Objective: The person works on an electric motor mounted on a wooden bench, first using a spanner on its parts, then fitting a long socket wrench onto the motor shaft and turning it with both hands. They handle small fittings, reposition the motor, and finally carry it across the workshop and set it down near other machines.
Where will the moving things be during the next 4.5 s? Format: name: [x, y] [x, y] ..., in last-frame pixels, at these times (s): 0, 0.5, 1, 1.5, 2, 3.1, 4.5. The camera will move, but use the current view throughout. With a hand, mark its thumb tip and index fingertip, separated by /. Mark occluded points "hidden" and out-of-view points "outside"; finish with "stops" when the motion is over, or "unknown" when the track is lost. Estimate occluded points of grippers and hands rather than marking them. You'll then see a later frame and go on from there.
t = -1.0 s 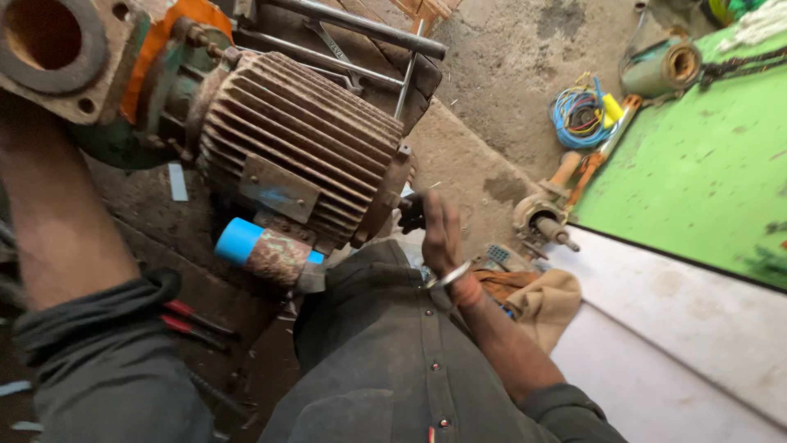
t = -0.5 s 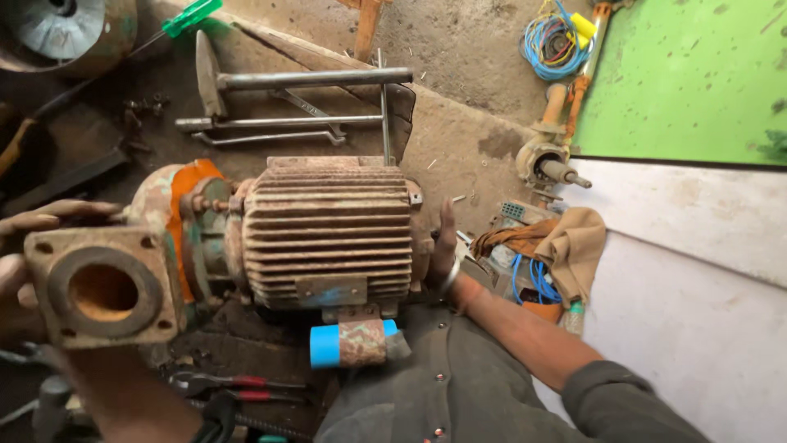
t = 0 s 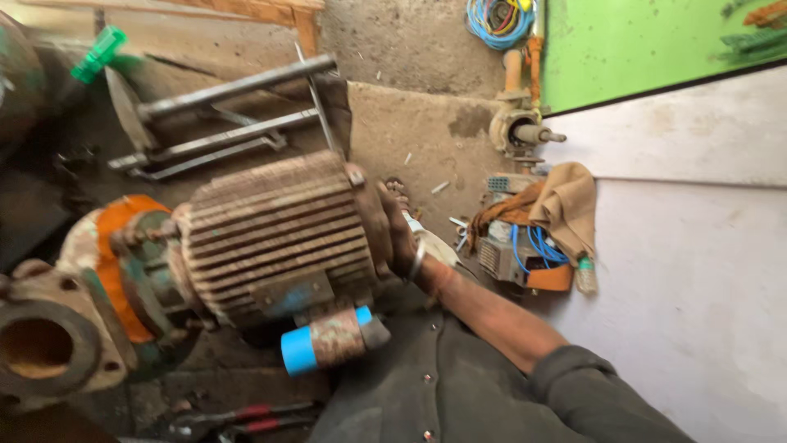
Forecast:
ribbed motor housing with blue capacitor: [285, 246] [348, 263] [363, 265] [477, 280] [471, 264] [421, 242] [431, 205]
green and orange pump casing with rotor: [105, 295] [192, 334] [194, 323] [365, 320] [404, 321] [407, 313] [417, 255]
left hand: [27, 364]/[35, 350] [82, 366]/[76, 359] [135, 403]/[118, 394] [400, 332]/[370, 345] [389, 305]/[378, 307] [390, 292]/[384, 295] [413, 223]/[403, 227]
right hand: [384, 212]/[370, 184] [414, 222]/[392, 215] [448, 225]/[413, 203] [525, 278]/[504, 267] [499, 251]/[485, 249] [433, 193]/[429, 203] [448, 219]/[438, 227]

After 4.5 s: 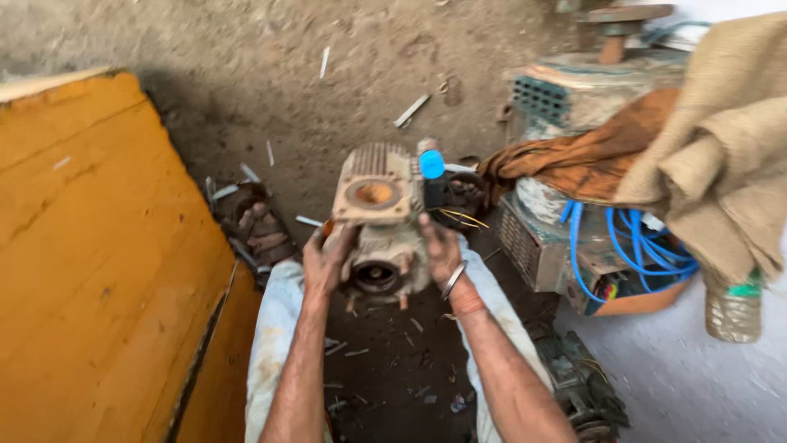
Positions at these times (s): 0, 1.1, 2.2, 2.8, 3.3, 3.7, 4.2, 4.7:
ribbed motor housing with blue capacitor: [379, 176] [372, 155] [374, 172] [374, 172] [374, 172] [374, 172] [377, 170] [386, 205]
green and orange pump casing with rotor: [380, 246] [402, 223] [267, 228] [206, 111] [161, 58] [169, 86] stops
left hand: [349, 218]/[338, 214] [373, 203]/[363, 203] [203, 236]/[222, 228] [142, 126]/[158, 119] [219, 148]/[222, 164] [346, 263]/[348, 254] [378, 189]/[392, 196] [356, 208]/[375, 217]
right hand: [418, 207]/[405, 211] [442, 187]/[432, 192] [307, 238]/[313, 207] [204, 82]/[241, 56] [147, 5]/[215, 3] [405, 221]/[404, 216] [382, 171]/[362, 111] [399, 234]/[392, 180]

